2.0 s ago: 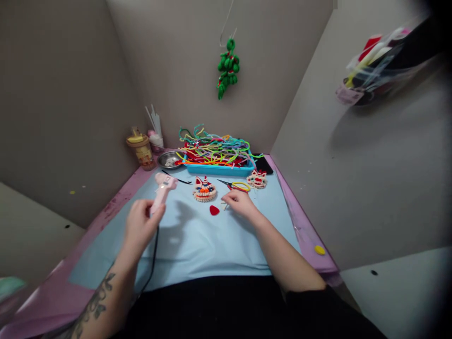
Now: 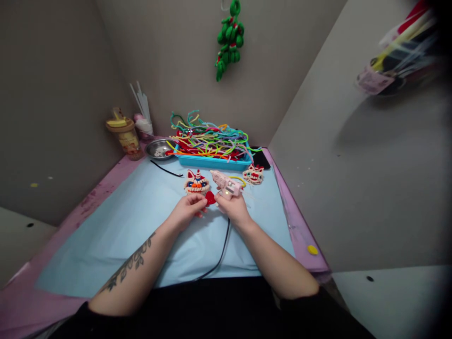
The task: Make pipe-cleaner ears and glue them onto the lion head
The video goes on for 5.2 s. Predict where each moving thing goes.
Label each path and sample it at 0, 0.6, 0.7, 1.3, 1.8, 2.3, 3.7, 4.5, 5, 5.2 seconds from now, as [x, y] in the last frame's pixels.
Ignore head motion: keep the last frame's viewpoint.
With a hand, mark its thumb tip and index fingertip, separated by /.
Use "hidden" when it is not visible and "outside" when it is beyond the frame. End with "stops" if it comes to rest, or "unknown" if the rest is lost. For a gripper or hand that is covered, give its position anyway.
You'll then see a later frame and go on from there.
pink hot glue gun: [227, 186] [224, 187] [224, 188] [225, 191] [219, 197] [219, 198] [216, 199] [220, 195] stops
red pipe-cleaner ear: [210, 198] [209, 202] [209, 203] [200, 190] [197, 191] [197, 191] [193, 185] [193, 186] [195, 189] [197, 190]
left hand: [209, 201]/[206, 203] [206, 203]/[204, 206] [206, 204]/[204, 208] [196, 192]/[195, 196] [196, 192]/[195, 197] [195, 193]/[195, 197] [188, 189]/[189, 192] [189, 189]/[189, 193] [192, 192]/[192, 196] [194, 192]/[193, 196]
right hand: [215, 196]/[217, 191] [214, 198]/[214, 193] [213, 200]/[213, 195] [216, 201]/[216, 196] [214, 205]/[216, 204] [213, 205]/[213, 204] [213, 208]/[215, 207] [216, 203]/[214, 201] [216, 204]/[214, 203] unknown

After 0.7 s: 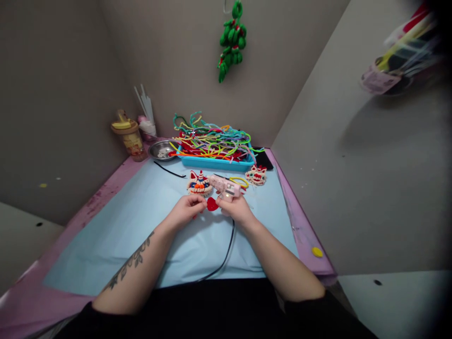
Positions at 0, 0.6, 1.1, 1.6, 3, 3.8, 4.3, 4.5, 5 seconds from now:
pink hot glue gun: [227, 188] [228, 192] [222, 197] [222, 198] [219, 200] [223, 196] stops
red pipe-cleaner ear: [212, 203] [202, 190] [200, 191] [200, 191] [195, 186] [196, 187] [198, 190] [200, 191] [200, 193]
left hand: [209, 204]/[207, 208] [199, 192]/[198, 196] [199, 193]/[198, 197] [198, 194]/[198, 197] [191, 189]/[192, 192] [192, 190]/[192, 194] [195, 192]/[195, 197] [197, 193]/[196, 197] [198, 195]/[198, 199]
right hand: [216, 200]/[216, 196] [219, 202]/[219, 196] [217, 205]/[219, 205] [216, 206]/[216, 205] [216, 209]/[218, 207] [219, 204]/[217, 202] [219, 204]/[217, 203] unknown

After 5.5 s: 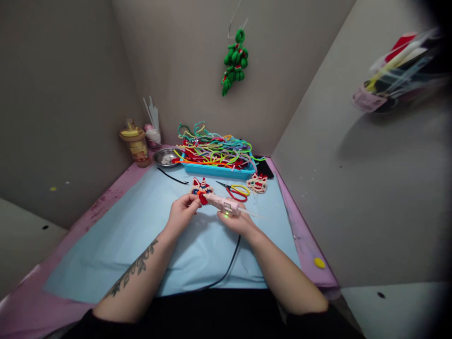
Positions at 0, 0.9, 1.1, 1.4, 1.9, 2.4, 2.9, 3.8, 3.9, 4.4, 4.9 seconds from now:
pink hot glue gun: [225, 205] [216, 201] [179, 205] [130, 197] [134, 195] stops
red pipe-cleaner ear: [203, 199] [175, 194] [106, 188] [44, 191] [202, 192] [210, 195] [210, 195] [214, 199] stops
small white pipe-cleaner triangle: hidden hidden [220, 210] [220, 210] [220, 210] [220, 210] [225, 197] [222, 198] [222, 198] hidden hidden
left hand: [201, 200]/[200, 205] [171, 198]/[171, 200] [106, 197]/[106, 196] [40, 203]/[39, 197] [195, 195]/[195, 197] [206, 198]/[204, 200] [207, 197]/[204, 201] [212, 200]/[219, 197] [212, 200]/[218, 197] [212, 199]/[214, 198] [215, 201]/[214, 203]
right hand: [220, 213]/[218, 210] [218, 198]/[206, 206] [176, 198]/[170, 205] [128, 196]/[130, 196] [222, 202]/[220, 202] [223, 206]/[223, 207] [228, 193]/[230, 196] [224, 195]/[220, 197] [224, 194]/[221, 197] [219, 198]/[216, 199] [219, 197]/[217, 199]

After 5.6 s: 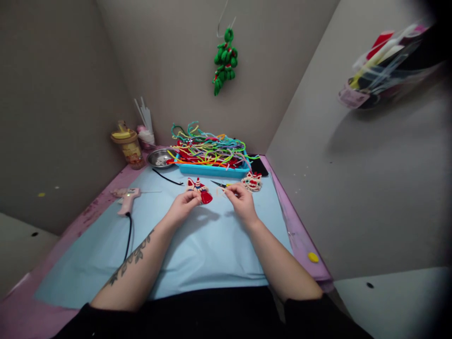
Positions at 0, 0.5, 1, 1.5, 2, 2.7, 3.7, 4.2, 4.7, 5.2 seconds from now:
small white pipe-cleaner triangle: [225, 191] [211, 199] [209, 197] [210, 196] [209, 197] [209, 197] [209, 197] [208, 196] [210, 199] [210, 199]
right hand: [226, 191]/[225, 193] [217, 196]/[218, 199] [215, 194]/[217, 197] [216, 194]/[216, 196] [216, 194]/[217, 196] [215, 195]/[216, 196] [217, 196]/[215, 195] [217, 196]/[217, 190] [212, 204]/[212, 194] [211, 202]/[208, 196]

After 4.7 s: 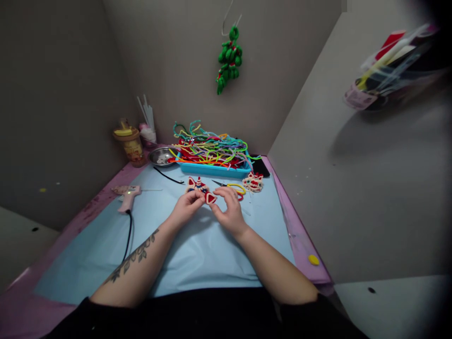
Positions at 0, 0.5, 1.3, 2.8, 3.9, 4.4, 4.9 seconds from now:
small white pipe-cleaner triangle: [211, 199] [211, 199] [207, 196] [204, 193] [205, 195] [212, 203] [212, 202]
right hand: [213, 203]/[213, 193] [212, 202]/[210, 196] [260, 182]/[257, 181] [236, 199]/[240, 201] [227, 192]/[225, 194] [227, 200]/[222, 199] [224, 201]/[220, 200]

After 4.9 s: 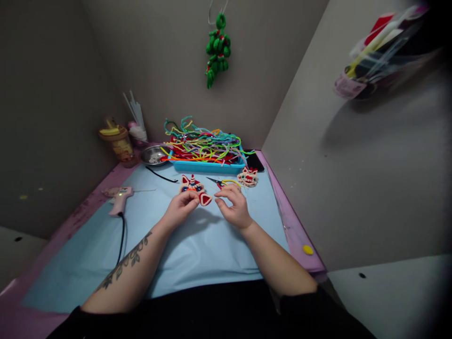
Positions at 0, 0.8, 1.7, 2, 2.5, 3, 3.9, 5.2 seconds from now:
right hand: [218, 198]/[214, 198] [211, 202]/[208, 204] [241, 183]/[244, 185] [213, 202]/[213, 197] [210, 203]/[211, 197] [211, 205]/[214, 192] [232, 186]/[224, 187] [212, 202]/[215, 191]

